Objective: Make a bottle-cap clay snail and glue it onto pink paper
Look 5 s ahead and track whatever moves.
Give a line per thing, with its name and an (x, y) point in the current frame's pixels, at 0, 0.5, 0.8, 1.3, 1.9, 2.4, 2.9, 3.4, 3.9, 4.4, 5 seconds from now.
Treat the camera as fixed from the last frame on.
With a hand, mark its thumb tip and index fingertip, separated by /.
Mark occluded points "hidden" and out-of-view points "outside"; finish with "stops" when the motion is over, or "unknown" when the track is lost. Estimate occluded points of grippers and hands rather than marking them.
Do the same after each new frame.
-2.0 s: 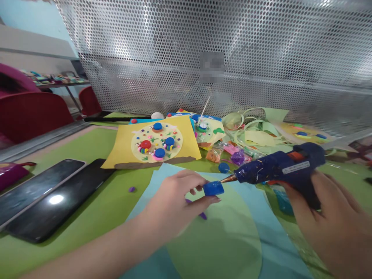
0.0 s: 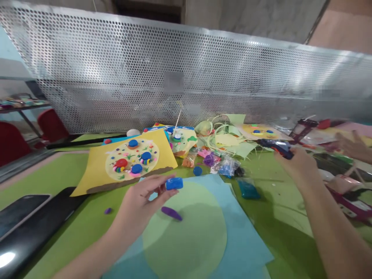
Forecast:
dark blue hot glue gun: (278, 146) (271, 163) (283, 170) stops
blue bottle cap: (174, 184) (178, 188) (181, 189) (179, 186) (186, 186) (191, 182) (190, 207) (191, 219) (194, 216) (195, 211) (194, 197)
purple clay roll: (171, 213) (171, 213) (171, 213) (171, 213) (171, 213) (175, 211) (180, 234) (183, 236) (193, 230) (193, 222) (183, 203)
left hand: (174, 189)/(176, 180) (178, 194)/(175, 176) (180, 194)/(166, 166) (181, 195)/(164, 164) (163, 213)/(169, 178) (168, 209)/(166, 158) (172, 231)/(166, 168) (173, 230)/(166, 166) (181, 214)/(185, 210) (174, 259)/(189, 202) (179, 231)/(178, 176)
right hand: (277, 150)/(284, 156) (270, 156)/(282, 163) (207, 191)/(208, 173) (188, 191)/(186, 183) (191, 186)/(191, 185) (197, 178)/(195, 182) (191, 196)/(185, 202) (188, 206)/(183, 215) (192, 206)/(185, 217) (194, 203)/(189, 215) (199, 192)/(192, 192)

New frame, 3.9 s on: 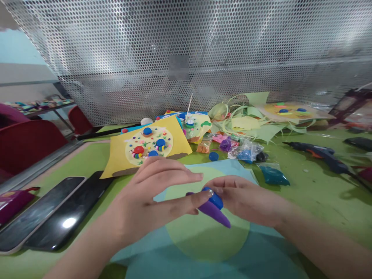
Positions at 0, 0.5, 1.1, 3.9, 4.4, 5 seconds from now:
blue bottle cap: (214, 199) (215, 194) (213, 180) (206, 188) (209, 186) (214, 181)
purple clay roll: (213, 212) (212, 204) (201, 185) (195, 178) (198, 178) (204, 184)
left hand: (201, 197)/(205, 193) (195, 239)/(209, 184) (200, 213)/(195, 157) unknown
right hand: (212, 188)/(204, 199) (214, 186)/(208, 198) (220, 175)/(210, 175) (212, 195)/(212, 185) (217, 190)/(215, 182) (219, 175)/(208, 171)

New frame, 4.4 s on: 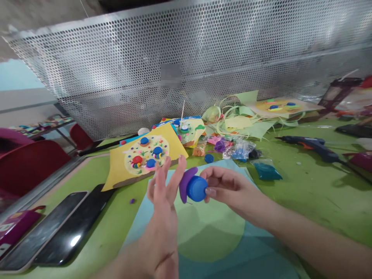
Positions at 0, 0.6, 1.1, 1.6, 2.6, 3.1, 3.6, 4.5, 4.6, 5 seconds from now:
blue bottle cap: (197, 188) (202, 183) (199, 189) (203, 192) (198, 193) (197, 193) stops
purple clay roll: (185, 182) (190, 187) (187, 194) (193, 203) (189, 202) (188, 201) (186, 197) (187, 202) (188, 204) (184, 199)
left hand: (160, 184)/(171, 159) (174, 236)/(156, 165) (175, 198)/(167, 158) (180, 201)/(187, 178) (180, 189)/(181, 194) (178, 187)/(183, 192) (184, 194)/(180, 193) (178, 191)/(178, 192) (180, 190)/(181, 193) (170, 187)/(173, 173)
right hand: (203, 191)/(204, 184) (205, 177)/(197, 175) (204, 185)/(197, 182) (204, 184)/(194, 184) (201, 187)/(195, 184) (202, 188)/(196, 186) (201, 188)/(195, 186) (201, 191)/(195, 187) stops

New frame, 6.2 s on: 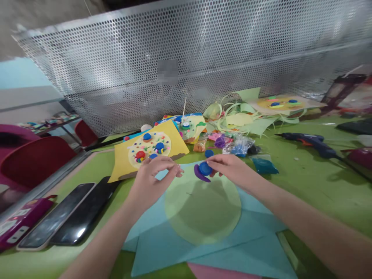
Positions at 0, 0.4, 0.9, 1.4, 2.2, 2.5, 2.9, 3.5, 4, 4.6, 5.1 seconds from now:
blue bottle cap: (205, 168) (217, 169) stops
purple clay roll: (199, 174) (213, 173) stops
left hand: (179, 166)/(180, 176) (142, 184)/(143, 173) (156, 188)/(159, 179) (196, 221)/(200, 193) (183, 215)/(185, 186) (189, 225)/(179, 167) (193, 220)/(170, 162) (194, 220)/(175, 164) (195, 226)/(176, 166) stops
right hand: (207, 162)/(203, 165) (216, 157)/(211, 155) (209, 165)/(198, 163) (212, 185)/(191, 167) (217, 188)/(195, 169) (198, 198)/(180, 179) (192, 228)/(182, 200) (185, 235)/(183, 193) (185, 247)/(180, 202) (180, 244)/(180, 196) (183, 244)/(182, 198)

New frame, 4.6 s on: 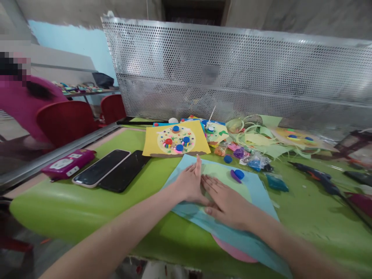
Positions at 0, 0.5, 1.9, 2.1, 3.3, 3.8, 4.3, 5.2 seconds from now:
blue bottle cap: (239, 174) (239, 174) (232, 166) (245, 155) hidden (249, 161) stops
purple clay roll: (235, 177) (235, 177) (228, 169) (240, 158) hidden (248, 166) stops
small purple clay lump: hidden hidden (208, 179) (208, 179) (196, 187) hidden hidden hidden
light blue paper with green circle: (214, 198) (214, 198) (214, 198) (214, 198) (195, 189) (215, 175) (219, 179) (208, 153)
left hand: (213, 206)/(201, 157) (214, 208)/(201, 160) (213, 196)/(199, 157) (213, 196)/(199, 160) (200, 213)/(211, 208) (213, 157)/(208, 164) (224, 182)/(223, 142) (222, 155)/(212, 161)
right hand: (204, 215)/(202, 182) (206, 215)/(205, 184) (231, 166)/(227, 154) (244, 158)/(240, 147) (245, 162)/(234, 156) (244, 171)/(223, 151) (232, 166)/(233, 168) (283, 143)/(252, 134)

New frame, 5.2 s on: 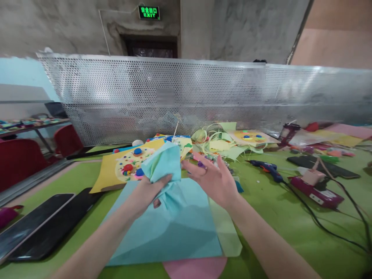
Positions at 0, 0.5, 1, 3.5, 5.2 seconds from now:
light blue paper with green circle: (166, 174) (170, 189) (178, 199) (241, 112) hidden
plain light blue paper sheet: (169, 229) (169, 229) (169, 229) (169, 229) (128, 211)
pink paper circle: (195, 269) (195, 269) (195, 269) (195, 269) (249, 195)
left hand: (171, 177)/(163, 184) (182, 183)/(173, 200) (197, 202)/(194, 218) (122, 155)/(165, 145) (177, 220)/(192, 209)
right hand: (217, 154)/(192, 150) (208, 162)/(185, 157) (168, 197)/(169, 196) (227, 130)/(238, 108) (269, 170)/(269, 182)

